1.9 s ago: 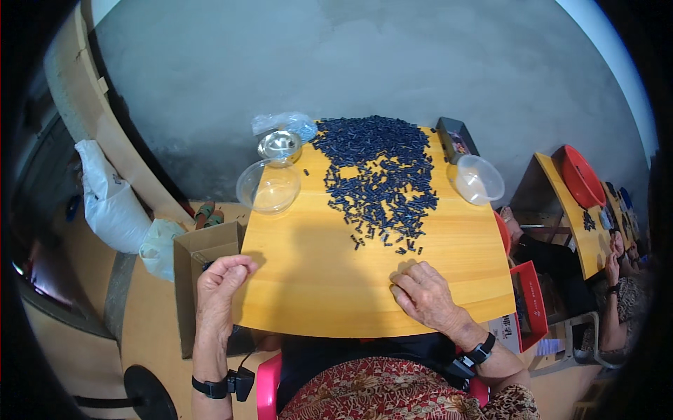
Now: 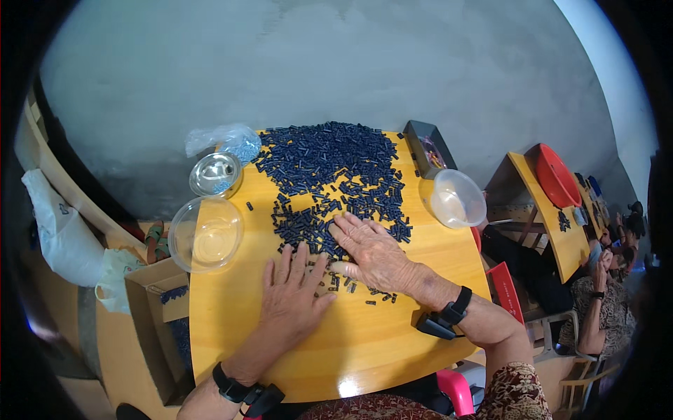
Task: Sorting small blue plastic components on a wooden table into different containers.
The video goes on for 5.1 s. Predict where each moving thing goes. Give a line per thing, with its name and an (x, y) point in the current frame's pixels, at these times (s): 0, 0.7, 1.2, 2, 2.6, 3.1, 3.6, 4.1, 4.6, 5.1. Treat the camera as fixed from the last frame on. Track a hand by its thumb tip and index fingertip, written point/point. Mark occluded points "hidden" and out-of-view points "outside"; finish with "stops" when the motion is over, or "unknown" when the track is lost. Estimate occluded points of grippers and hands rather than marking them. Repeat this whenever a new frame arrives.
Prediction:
pile of dark blue plastic components: (331, 189) (334, 197) stops
left hand: (330, 297)/(321, 258) (326, 298)/(317, 260) (327, 297)/(318, 260) (343, 317)/(342, 276) (376, 371)/(394, 333) (365, 354)/(377, 312) (347, 317)/(345, 275) (320, 291)/(311, 262) (320, 289)/(313, 266) (318, 291)/(314, 270)
right hand: (334, 268)/(335, 225) (367, 253)/(378, 212) (373, 279)/(381, 230) (372, 213)/(390, 180) (370, 247)/(381, 210) (397, 289)/(403, 246) (419, 256)/(419, 235) (414, 226)/(414, 217) (401, 217)/(402, 213) (401, 219)/(404, 216)

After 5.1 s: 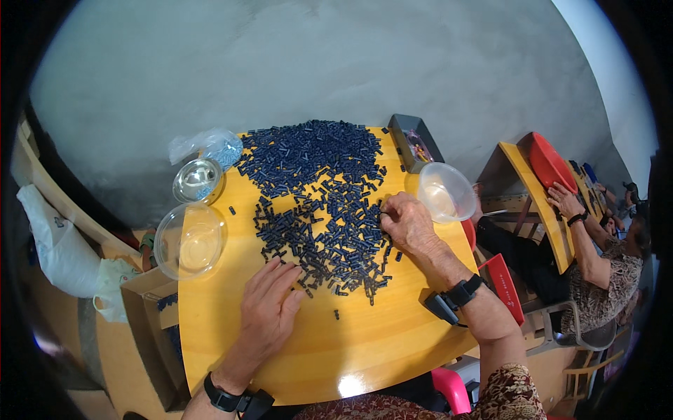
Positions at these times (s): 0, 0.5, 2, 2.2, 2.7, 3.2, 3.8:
small dark blue plastic tube piece: hidden (324, 289) (321, 299) (315, 295) (299, 283) (297, 282) (289, 276)
thin metal spring: hidden (335, 290) hidden hidden (394, 246) (387, 273) (354, 281)
left hand: (301, 293)/(296, 272) (312, 295)/(315, 285) (319, 302)/(320, 295) (315, 302)/(316, 295) (299, 289)/(299, 284) (297, 289)/(295, 282) (287, 281)/(288, 276)
right hand: (386, 216)/(389, 212) (336, 294)/(337, 288) (328, 307)/(324, 292) (329, 311)/(321, 292) (404, 257)/(402, 249) (396, 278)/(396, 270) (365, 286)/(361, 277)

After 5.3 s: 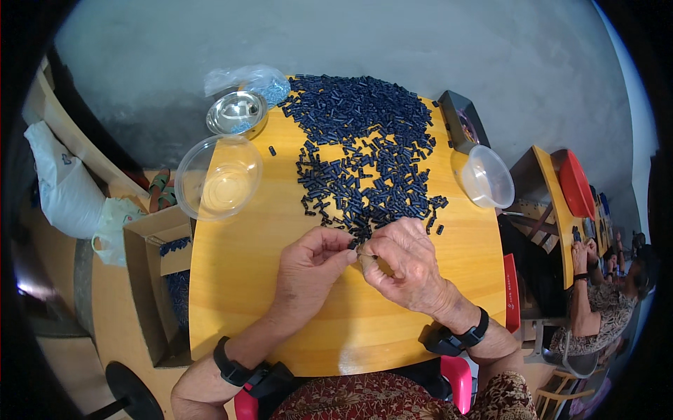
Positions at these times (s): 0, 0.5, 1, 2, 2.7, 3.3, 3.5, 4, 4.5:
small dark blue plastic tube piece: (352, 245) (348, 245) (347, 240) (336, 227) stops
left hand: (351, 254)/(349, 239) (352, 253)/(347, 240) (349, 249)/(346, 237) (334, 236)/(335, 227) (336, 232)/(339, 224) (333, 234)/(335, 227) stops
right hand: (370, 258)/(369, 252) (365, 263)/(371, 253) (378, 257)/(380, 250) (366, 267)/(367, 261) (404, 283)/(403, 281) (383, 273)/(383, 262) (363, 279)/(362, 267) (367, 279)/(367, 273) (361, 276)/(361, 270)

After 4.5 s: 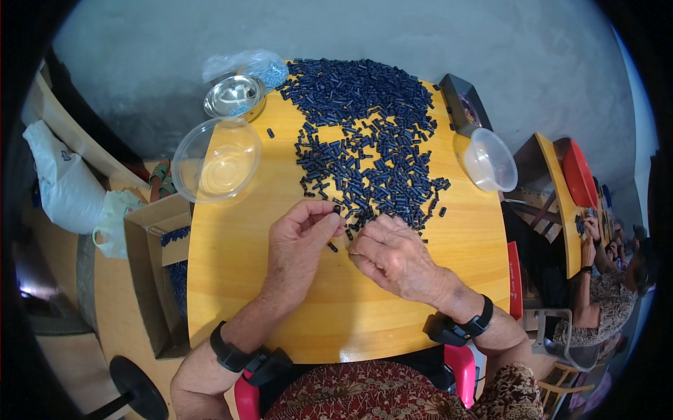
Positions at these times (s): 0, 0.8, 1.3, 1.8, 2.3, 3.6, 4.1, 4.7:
small dark blue plastic tube piece: (336, 209) (337, 209) (336, 208) (335, 209) (334, 210) (365, 234) (367, 236) (359, 228)
thin metal spring: hidden hidden (425, 216) (398, 222) (394, 220) (397, 235) (392, 234) (374, 231)
right hand: (362, 258)/(363, 252) (396, 266)/(397, 256) (433, 224)/(432, 219) (409, 224)/(408, 220) (405, 225)/(406, 220) (401, 244)/(400, 232) (396, 240)/(398, 229) (376, 244)/(379, 232)

